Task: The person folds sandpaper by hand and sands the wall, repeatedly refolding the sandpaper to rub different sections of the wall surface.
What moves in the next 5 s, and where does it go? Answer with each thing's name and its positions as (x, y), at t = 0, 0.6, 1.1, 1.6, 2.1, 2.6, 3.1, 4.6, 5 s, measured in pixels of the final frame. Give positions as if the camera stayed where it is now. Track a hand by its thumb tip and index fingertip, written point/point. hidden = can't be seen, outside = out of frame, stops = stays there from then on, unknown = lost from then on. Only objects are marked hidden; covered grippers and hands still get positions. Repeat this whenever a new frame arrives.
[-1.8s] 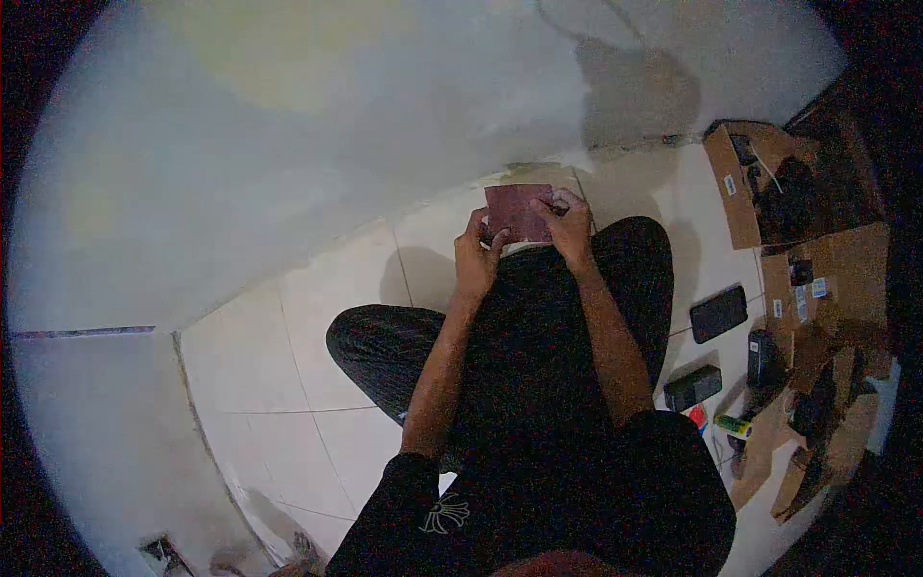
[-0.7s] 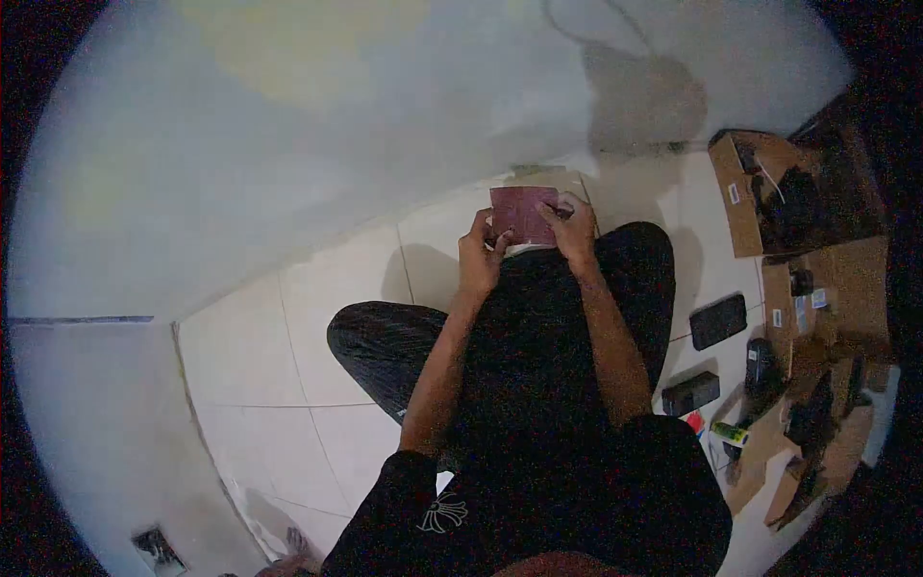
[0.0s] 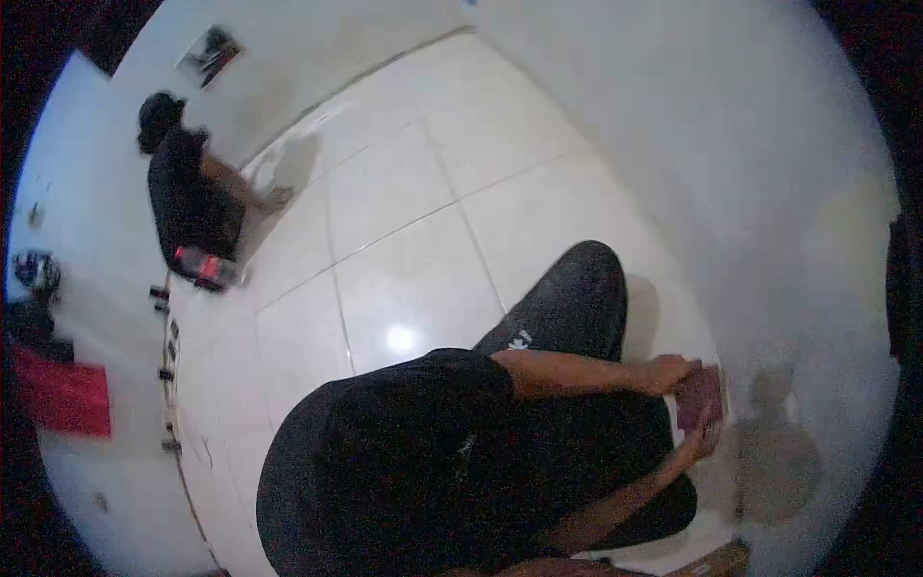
left hand: (682, 387)/(695, 363) (679, 385)/(690, 362) (679, 385)/(693, 364) (679, 389)/(694, 364) (680, 390)/(693, 367) (680, 388)/(693, 367) (691, 390)/(705, 374) (701, 402)/(714, 388) (705, 408)/(716, 392)

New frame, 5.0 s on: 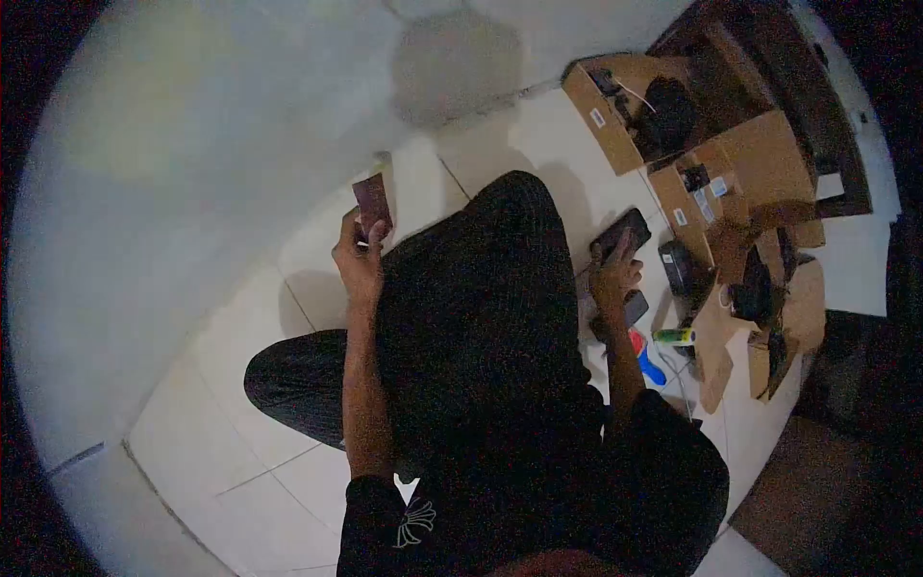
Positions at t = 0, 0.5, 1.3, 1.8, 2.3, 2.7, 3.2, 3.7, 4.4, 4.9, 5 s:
maroon sandpaper sheet with white backing: (372, 203) (373, 206) (394, 207) (390, 209) (377, 215) (377, 223) (376, 220) (377, 219) (395, 234) (386, 234) (382, 233)
left hand: (381, 216)/(364, 202) (382, 218)/(364, 203) (381, 219)/(370, 206) (373, 223)/(359, 206) (350, 219)/(344, 209) (347, 221)/(340, 213) (345, 225)/(334, 214) (347, 223)/(338, 216) (367, 226)/(354, 209) stops
right hand: (596, 244)/(628, 227) (582, 215)/(620, 199) (408, 197)/(402, 191) (400, 210)/(400, 196) (383, 221)/(384, 208) (391, 208)/(387, 210) (390, 220)/(391, 214) (386, 220)/(391, 215) (393, 213)/(388, 208) (390, 217)/(384, 200) (388, 219)/(384, 198)

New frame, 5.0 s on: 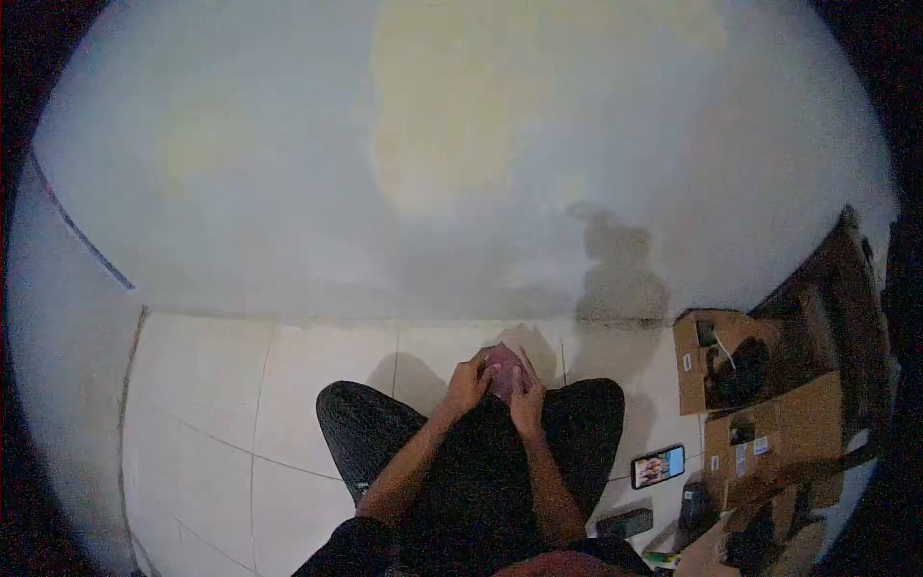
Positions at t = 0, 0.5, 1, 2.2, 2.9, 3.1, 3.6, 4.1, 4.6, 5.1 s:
maroon sandpaper sheet with white backing: (505, 371) (661, 259) (576, 163) (523, 111) (593, 50) (599, 45) (564, 51) (521, 52) (495, 57) (484, 134)
left hand: (497, 362)/(495, 345) (496, 346)/(494, 333) (494, 346)/(491, 325) (506, 354)/(507, 334) stops
right hand: (517, 364)/(520, 349) (663, 259)/(686, 246) (576, 159)/(594, 126) (555, 111)/(528, 79) (599, 65)/(590, 25) (586, 61)/(575, 21) (563, 73)/(528, 37) (533, 74)/(493, 53) (524, 74)/(469, 60) (502, 155)/(470, 138)

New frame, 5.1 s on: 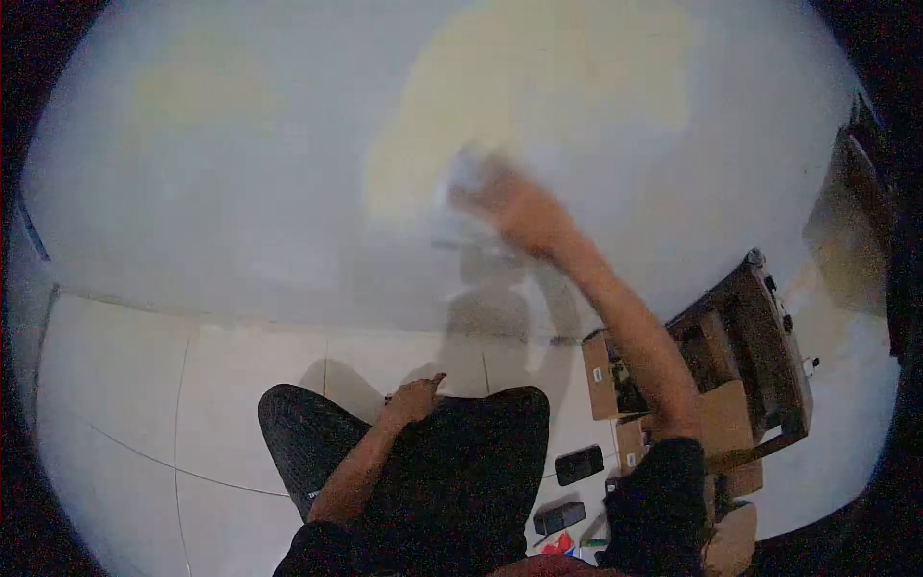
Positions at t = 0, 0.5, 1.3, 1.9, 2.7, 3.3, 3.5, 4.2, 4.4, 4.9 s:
maroon sandpaper sheet with white backing: (473, 188) (442, 286) (443, 365) (447, 378) (435, 379) (432, 373) (435, 373) (430, 368) (433, 361) (433, 359)
left hand: (440, 396)/(441, 370) (440, 386)/(444, 357) (435, 387)/(425, 362) (432, 394)/(421, 364) (424, 390)/(415, 368) (427, 382)/(415, 356) (427, 380)/(415, 354) (410, 373)/(409, 354) (411, 361)/(412, 354) (411, 351)/(413, 355)
right hand: (485, 210)/(459, 189) (457, 306)/(433, 288) (453, 355)/(451, 350) (463, 368)/(453, 370) (441, 366)/(436, 363) (440, 361)/(448, 364) (440, 358)/(449, 361) (437, 353)/(432, 356) (444, 351)/(445, 353) (443, 353)/(435, 351)

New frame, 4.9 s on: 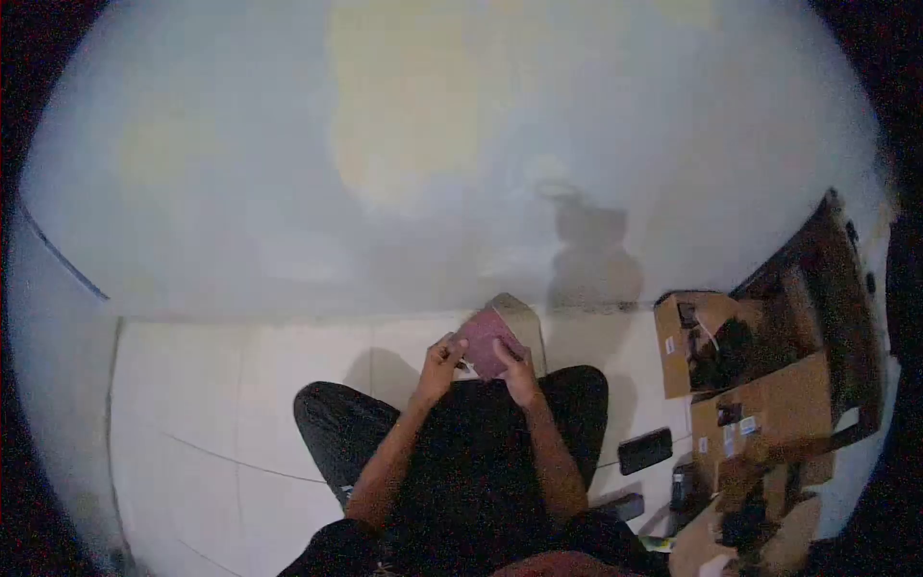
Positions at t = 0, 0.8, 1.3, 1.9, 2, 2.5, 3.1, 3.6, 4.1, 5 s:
maroon sandpaper sheet with white backing: (487, 343) (564, 98) (518, 128) (504, 140) (503, 127) (468, 113) (334, 60) (322, 126) (351, 118) (279, 207)
left hand: (463, 337)/(468, 340) (473, 334)/(472, 327) (472, 339)/(468, 329) (292, 411)/(284, 398) (259, 461)/(247, 452) (313, 538)/(293, 528) (340, 538)/(323, 530) (330, 529)/(314, 525) (316, 530)/(304, 527) (302, 334)/(301, 322)
right hand: (497, 336)/(490, 334) (561, 126)/(551, 77) (533, 156)/(492, 118) (507, 157)/(474, 121) (508, 147)/(474, 109) (447, 134)/(441, 91) (325, 75)/(319, 36) (316, 149)/(295, 105) (363, 138)/(328, 98) (291, 219)/(259, 203)

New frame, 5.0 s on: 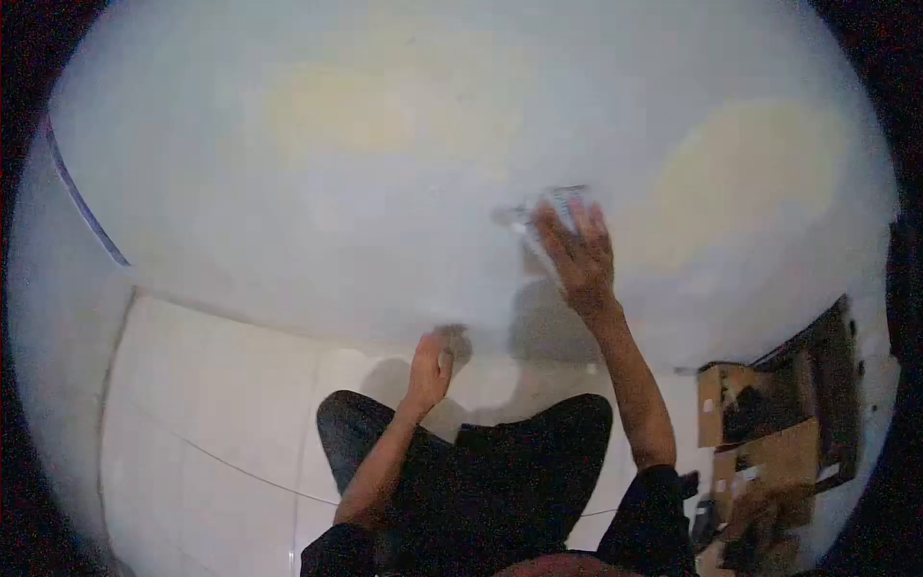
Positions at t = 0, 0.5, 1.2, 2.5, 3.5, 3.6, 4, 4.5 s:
maroon sandpaper sheet with white backing: (555, 224) (530, 247) (611, 192) (592, 237) (561, 219) (561, 214) (609, 199) (623, 209)
left hand: (442, 350)/(444, 336) (455, 367)/(460, 351) (462, 366)/(469, 359) (467, 384)/(472, 372) (447, 378)/(452, 370) stops
right hand: (553, 240)/(537, 209) (532, 262)/(507, 242) (593, 218)/(603, 184) (582, 269)/(570, 239) (568, 242)/(558, 212) (573, 237)/(560, 206) (586, 230)/(582, 198) (599, 237)/(594, 204)

